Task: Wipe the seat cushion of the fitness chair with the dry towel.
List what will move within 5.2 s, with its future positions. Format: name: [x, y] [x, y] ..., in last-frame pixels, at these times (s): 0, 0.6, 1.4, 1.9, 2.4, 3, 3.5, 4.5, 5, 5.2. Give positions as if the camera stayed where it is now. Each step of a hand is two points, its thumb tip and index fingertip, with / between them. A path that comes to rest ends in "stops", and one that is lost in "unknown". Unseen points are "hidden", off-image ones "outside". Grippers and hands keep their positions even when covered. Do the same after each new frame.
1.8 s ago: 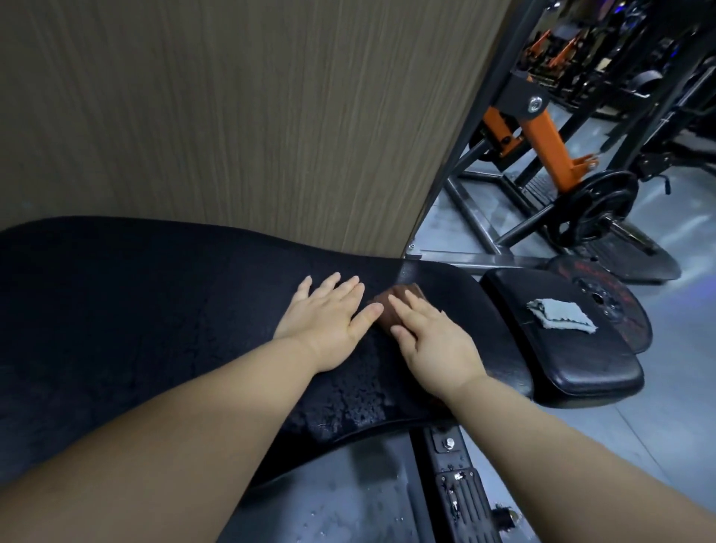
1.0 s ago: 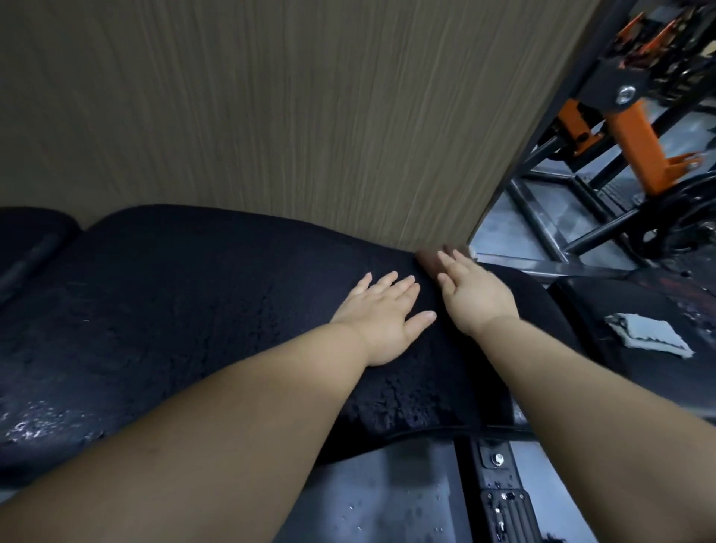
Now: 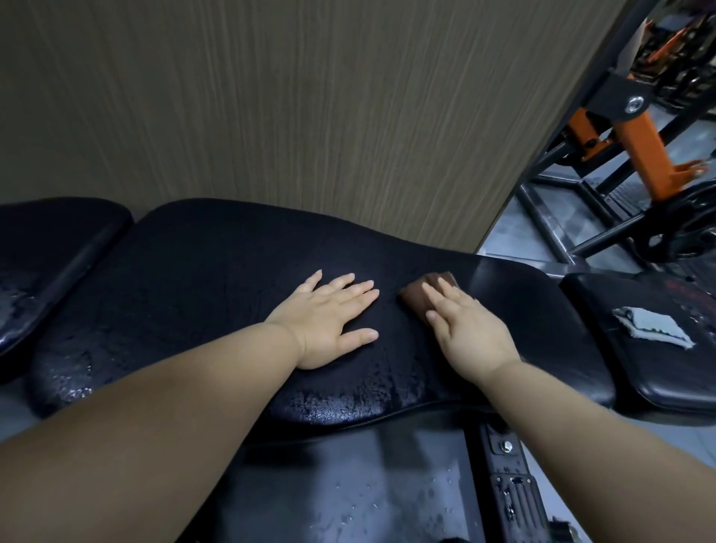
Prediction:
brown towel: [422, 293] [408, 235] [412, 316] [403, 330] [391, 252] [381, 229] [383, 316] [348, 268] [342, 218] [341, 215]
left hand: [374, 328]/[377, 285] [376, 329]/[379, 285] [371, 322]/[374, 286] [373, 317]/[370, 277] [376, 319]/[366, 275] [372, 318]/[363, 276] [358, 308]/[345, 275] [308, 311]/[310, 272] stops
right hand: [430, 309]/[423, 279] [419, 238]/[418, 224] [419, 349]/[414, 321] [408, 361]/[403, 329] [395, 264]/[399, 242] [390, 234]/[392, 223] [384, 356]/[385, 327] [350, 287]/[353, 256] [348, 230]/[352, 208] [349, 222]/[354, 205]

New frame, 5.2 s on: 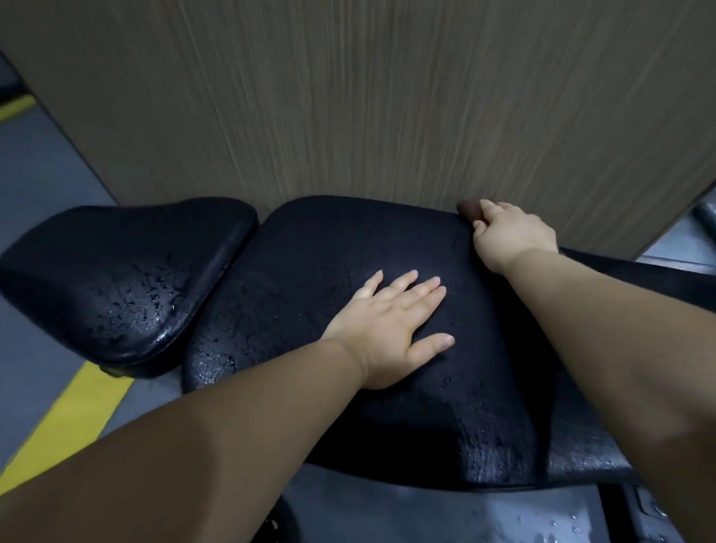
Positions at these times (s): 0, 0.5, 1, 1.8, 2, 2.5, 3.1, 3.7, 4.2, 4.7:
brown towel: [470, 210] [474, 261] [481, 411] [443, 270] [438, 233] [429, 200] [428, 329] [395, 364] [393, 261] [400, 214]
left hand: [446, 333]/[442, 282] [442, 330]/[439, 281] [439, 321]/[436, 280] [395, 314]/[402, 268] [395, 314]/[402, 268] [391, 314]/[398, 267] [384, 311]/[387, 269] [355, 319]/[364, 278] [352, 309]/[362, 265] [356, 286]/[370, 252]
right hand: [482, 219]/[486, 199] [479, 287]/[480, 251] [484, 479]/[476, 421] [444, 294]/[450, 255] [439, 253]/[448, 221] [434, 213]/[443, 189] [424, 377]/[432, 339] [384, 412]/[399, 372] [388, 283]/[399, 246] [396, 231]/[409, 201]

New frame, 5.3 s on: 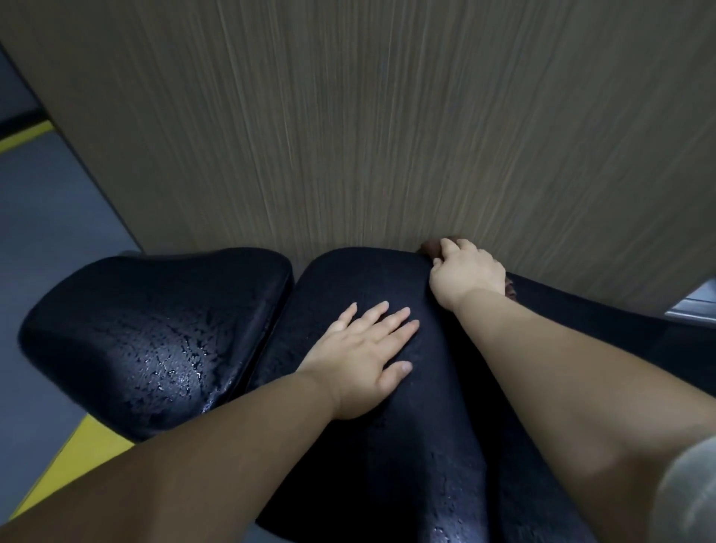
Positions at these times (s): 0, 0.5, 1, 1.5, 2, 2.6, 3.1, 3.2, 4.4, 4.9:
brown towel: [435, 250] [437, 302] [404, 478] [387, 339] [385, 266] [375, 243] [367, 372] [354, 414] [335, 255] [320, 253]
left hand: [407, 358]/[416, 313] [396, 347]/[385, 299] [360, 378]/[369, 335] [345, 358]/[353, 316] [349, 358]/[354, 312] [343, 352]/[350, 309] [326, 356]/[324, 315] [320, 371]/[322, 328] [304, 403]/[311, 337] [296, 400]/[295, 332]
right hand: [440, 257]/[446, 241] [436, 331]/[437, 293] outside/[400, 501] [384, 367]/[389, 321] [385, 286]/[393, 254] [378, 255]/[385, 231] [359, 421]/[362, 366] [352, 487]/[354, 426] [339, 272]/[344, 242] [325, 266]/[326, 239]

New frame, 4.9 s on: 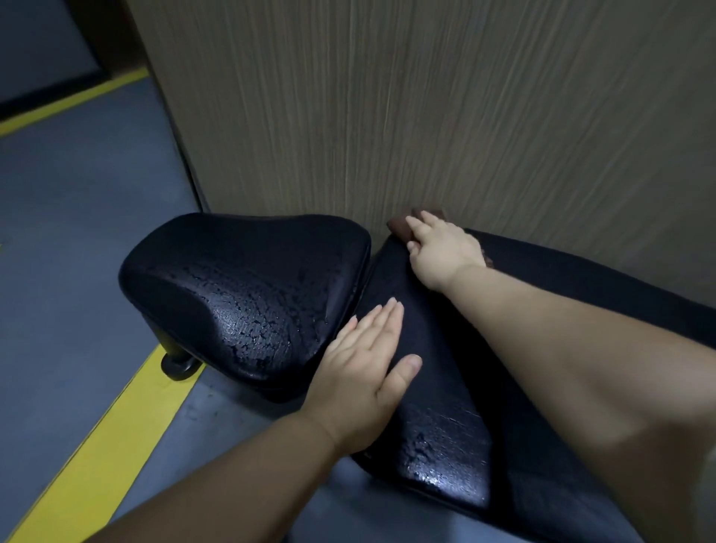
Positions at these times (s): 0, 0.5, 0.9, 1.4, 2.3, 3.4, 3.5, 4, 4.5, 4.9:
brown towel: [405, 226] [396, 322] [411, 425] [498, 478] [470, 476] [513, 504] [522, 501] outside [575, 507] outside
left hand: [420, 359]/[400, 297] [370, 343]/[360, 289] [404, 404]/[399, 340] [448, 475]/[417, 359] [472, 430]/[449, 373] outside/[506, 396] outside/[507, 398] outside/[508, 395] outside/[507, 393] [672, 495]/[623, 405]
right hand: [412, 239]/[411, 212] [392, 371]/[374, 326] [419, 500]/[389, 439] outside/[494, 485] outside/[473, 438] outside/[534, 462] outside/[541, 462] outside outside/[584, 466] outside/[680, 484]

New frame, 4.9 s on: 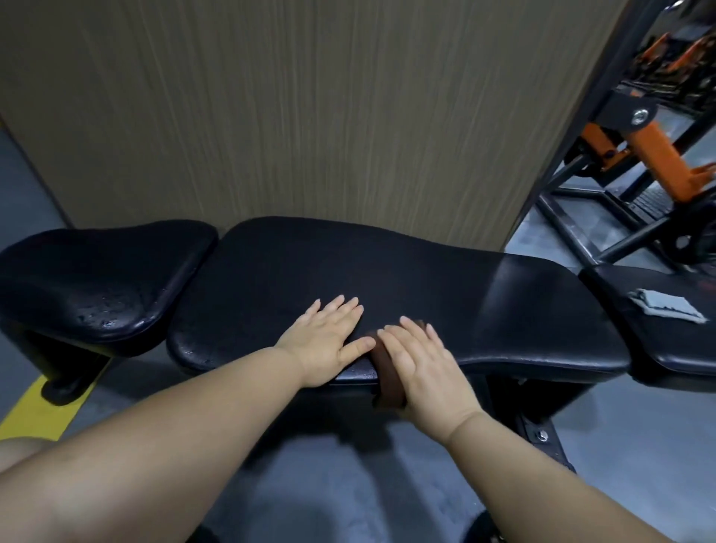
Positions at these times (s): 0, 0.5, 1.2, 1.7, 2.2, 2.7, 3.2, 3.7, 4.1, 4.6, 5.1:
brown towel: [388, 372] [466, 352] [475, 354] [455, 351] [461, 358] [479, 353] [457, 359] [546, 356] [473, 354] [579, 362] [520, 348]
left hand: [369, 338]/[361, 302] [378, 342]/[368, 298] [381, 340]/[369, 298] [383, 342]/[370, 298] [385, 344]/[369, 299] [383, 346]/[370, 298] [402, 343]/[381, 298] [458, 327]/[450, 292] [458, 323]/[451, 296] [462, 327]/[451, 296] [471, 330]/[453, 294]
right hand: [385, 410]/[381, 335] [454, 395]/[467, 319] [472, 395]/[472, 322] [457, 386]/[460, 320] [454, 388]/[457, 324] [475, 388]/[480, 321] [457, 398]/[453, 326] [540, 395]/[548, 325] [471, 388]/[470, 322] [572, 407]/[577, 331] [496, 381]/[514, 322]

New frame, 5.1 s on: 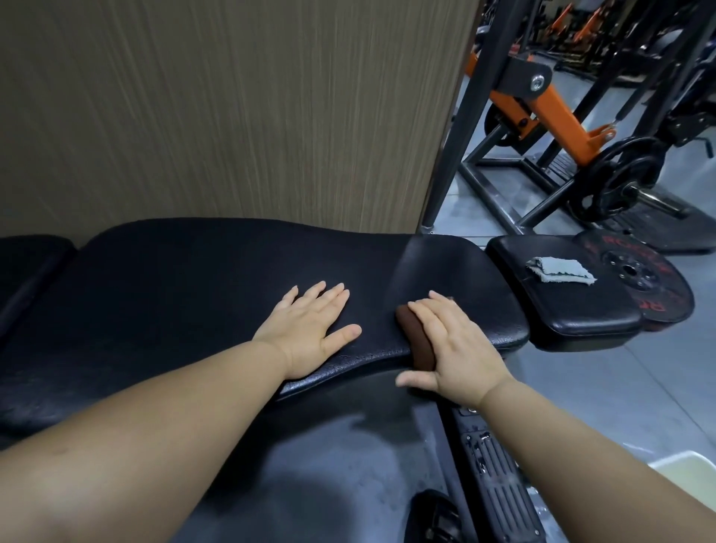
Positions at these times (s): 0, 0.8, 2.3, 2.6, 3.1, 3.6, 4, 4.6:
brown towel: [417, 336] [519, 311] [505, 273] [499, 258] [470, 232] [492, 246] [468, 228] [492, 242]
left hand: [359, 327]/[349, 287] [356, 330]/[348, 285] [370, 285]/[364, 258] [397, 287]/[389, 252] stops
right hand: [392, 377]/[413, 308] [522, 329]/[528, 310] [515, 285]/[504, 274] [512, 266]/[512, 265] [485, 239]/[484, 238] [509, 256]/[510, 257] [484, 234]/[481, 232] [505, 251]/[506, 249]

